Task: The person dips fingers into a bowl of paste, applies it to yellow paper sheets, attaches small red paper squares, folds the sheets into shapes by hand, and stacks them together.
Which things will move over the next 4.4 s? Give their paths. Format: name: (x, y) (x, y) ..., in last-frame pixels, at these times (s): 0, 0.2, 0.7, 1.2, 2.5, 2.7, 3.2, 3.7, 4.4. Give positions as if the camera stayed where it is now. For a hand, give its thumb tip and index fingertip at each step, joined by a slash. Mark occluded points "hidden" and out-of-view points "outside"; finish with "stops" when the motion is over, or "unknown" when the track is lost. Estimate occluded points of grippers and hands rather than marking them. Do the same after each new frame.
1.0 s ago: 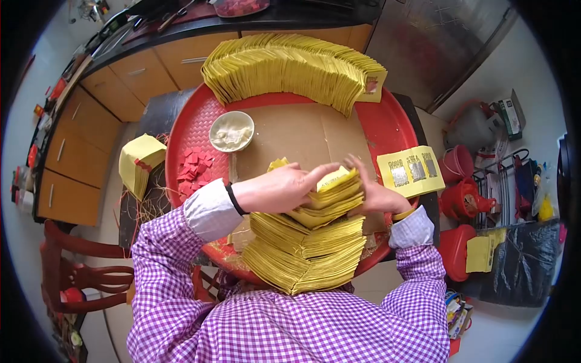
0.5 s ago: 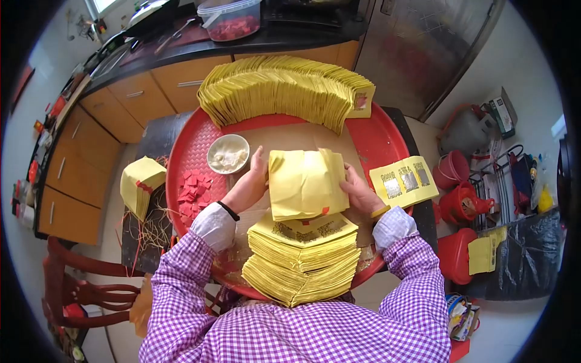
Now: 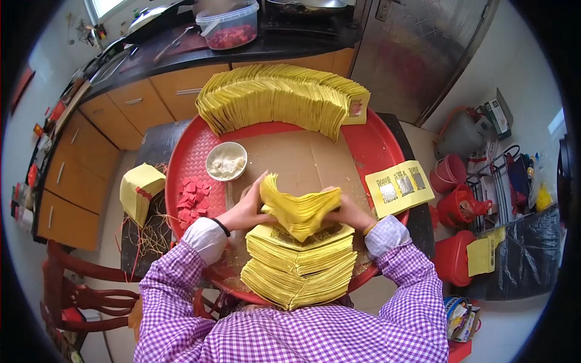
small stack of folded yellow paper sheets: (300, 208) (303, 168) (311, 156) (313, 174) (311, 178) (306, 184) (307, 199) stops
left hand: (275, 206)/(267, 166) (276, 182)/(254, 152) (294, 167)/(269, 137) (294, 200)/(281, 158) (294, 191)/(282, 156) (285, 191)/(275, 164) (316, 167)/(305, 167) (312, 170)/(309, 177) (294, 169)/(283, 157)
right hand: (320, 212)/(319, 185) (323, 185)/(326, 169) (327, 178)/(342, 148) (327, 194)/(340, 158) (322, 183)/(328, 160) (321, 190)/(322, 180) (317, 197)/(320, 190) stops

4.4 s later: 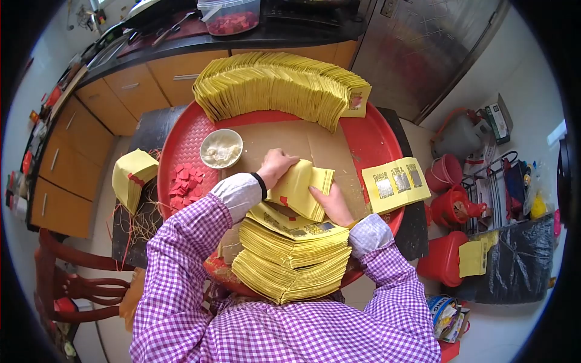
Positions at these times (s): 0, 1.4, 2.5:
small stack of folded yellow paper sheets: (301, 189) (307, 178) (327, 168)
left hand: (289, 159)/(279, 146) (288, 186)/(286, 150) (301, 159)/(283, 132)
right hand: (311, 189)/(314, 182) (322, 188)/(317, 165) (337, 173)/(332, 162)

